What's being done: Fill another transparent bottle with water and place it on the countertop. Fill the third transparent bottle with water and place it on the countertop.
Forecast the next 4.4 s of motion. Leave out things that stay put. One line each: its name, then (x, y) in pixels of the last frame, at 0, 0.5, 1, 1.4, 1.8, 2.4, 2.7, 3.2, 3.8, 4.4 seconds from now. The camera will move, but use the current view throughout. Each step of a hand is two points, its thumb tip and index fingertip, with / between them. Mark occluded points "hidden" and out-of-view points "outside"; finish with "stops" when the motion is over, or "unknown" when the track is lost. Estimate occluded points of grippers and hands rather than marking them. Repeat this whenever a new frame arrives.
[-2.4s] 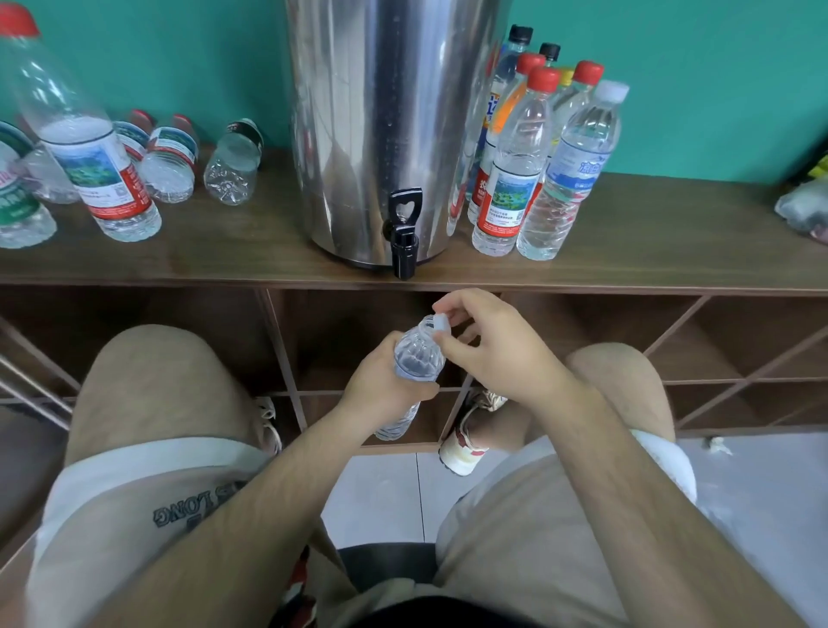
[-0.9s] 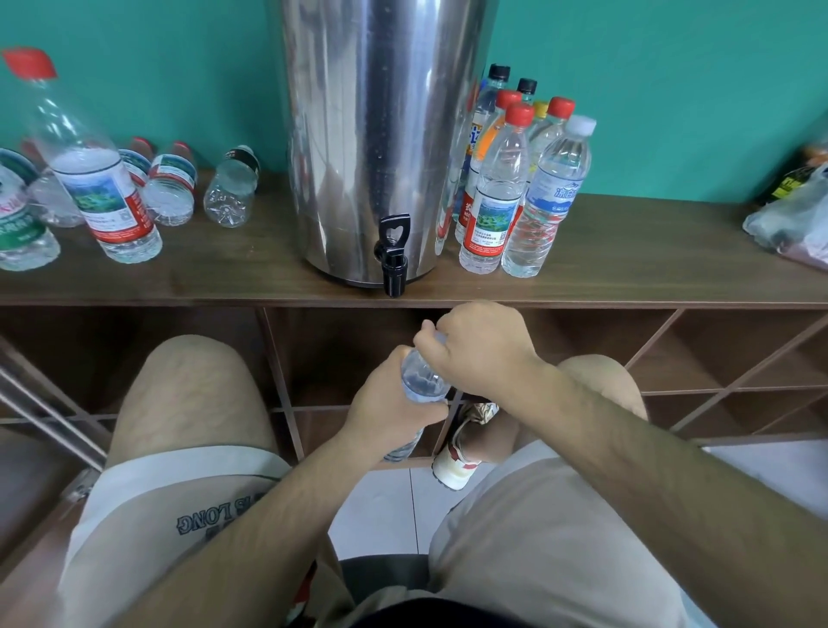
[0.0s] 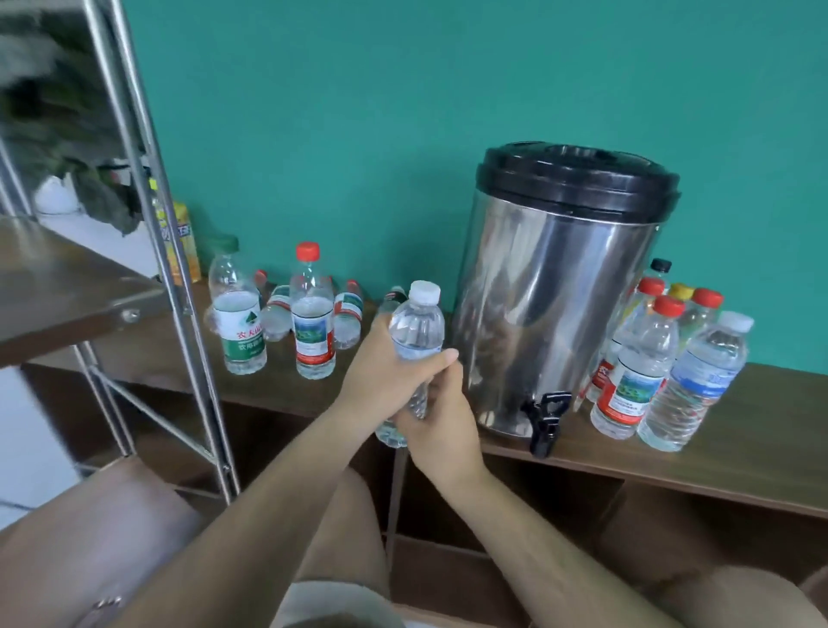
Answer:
clear bottle with blue label: (411, 363) (404, 335) (407, 334) (412, 339) (412, 339) (414, 275) (414, 268) (405, 272) stops
white bottle cap: (424, 293) (407, 273) (411, 274) (418, 279) (418, 278) (409, 234) stops
clear bottle with black and red label: (391, 302) (391, 302) (391, 302) (384, 341) (370, 330) (378, 311) (376, 313) (402, 340) (474, 505) (438, 498)
white bottle cap: hidden (389, 286) (389, 286) (382, 280) (374, 271) (376, 248) (374, 250) (403, 271) (506, 485) hidden
left hand: (454, 353)/(420, 322) (375, 287)/(397, 310) (392, 325)/(390, 323) (395, 347)/(373, 322) (381, 376)/(356, 334) (382, 363)/(357, 320) (380, 358)/(359, 318) (402, 410)/(374, 341) (503, 541)/(483, 492) (487, 528)/(493, 478)
right hand: (390, 402)/(424, 359) (385, 359)/(427, 322) (388, 363)/(433, 323) (394, 372)/(439, 330) (396, 383)/(435, 341) (391, 314)/(410, 299) (397, 306)/(418, 298) (382, 357)/(403, 344) (539, 503)/(543, 525) (523, 492)/(526, 513)

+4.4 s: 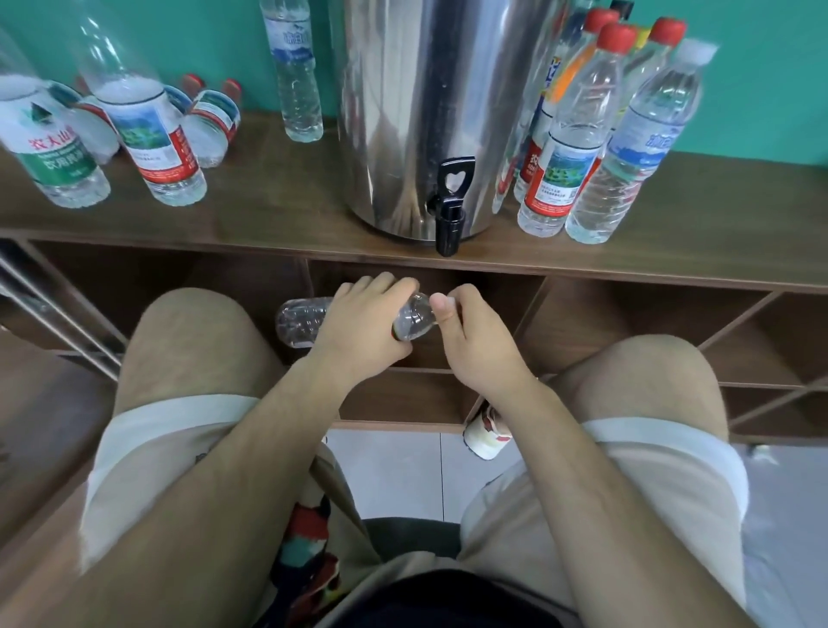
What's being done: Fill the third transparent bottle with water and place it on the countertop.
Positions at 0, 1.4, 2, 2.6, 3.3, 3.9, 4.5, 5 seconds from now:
clear bottle with black and red label: (356, 320) (434, 300) (435, 300) (431, 301) (430, 307) stops
black dispenser tap lever: (455, 177) (455, 177) (446, 205) (452, 230) stops
left hand: (405, 339)/(411, 291) (469, 310)/(452, 262) (470, 310)/(451, 264) (465, 312)/(452, 263) (457, 323)/(448, 276) (459, 327)/(448, 280) stops
right hand: (436, 296)/(442, 318) (476, 178)/(483, 135) (476, 205)/(453, 190) (470, 263)/(467, 232) (433, 278)/(445, 270) (433, 282)/(446, 274) stops

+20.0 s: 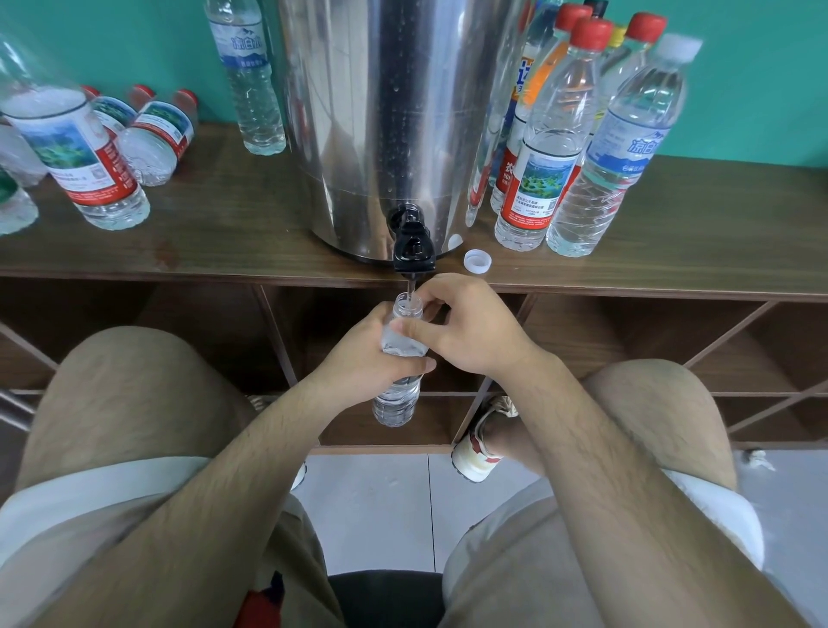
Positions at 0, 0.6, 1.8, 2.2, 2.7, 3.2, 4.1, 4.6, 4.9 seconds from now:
black dispenser tap lever: (414, 254) (414, 254) (414, 254) (414, 254) (414, 254) (414, 254) (416, 251) (419, 214) (413, 194)
right hand: (396, 319)/(412, 312) (397, 321)/(413, 315) (396, 310)/(413, 302) (397, 312)/(414, 304) (397, 311)/(414, 303) (396, 312)/(411, 302) (427, 263)/(416, 237) (437, 208)/(423, 207) (465, 207)/(455, 199)

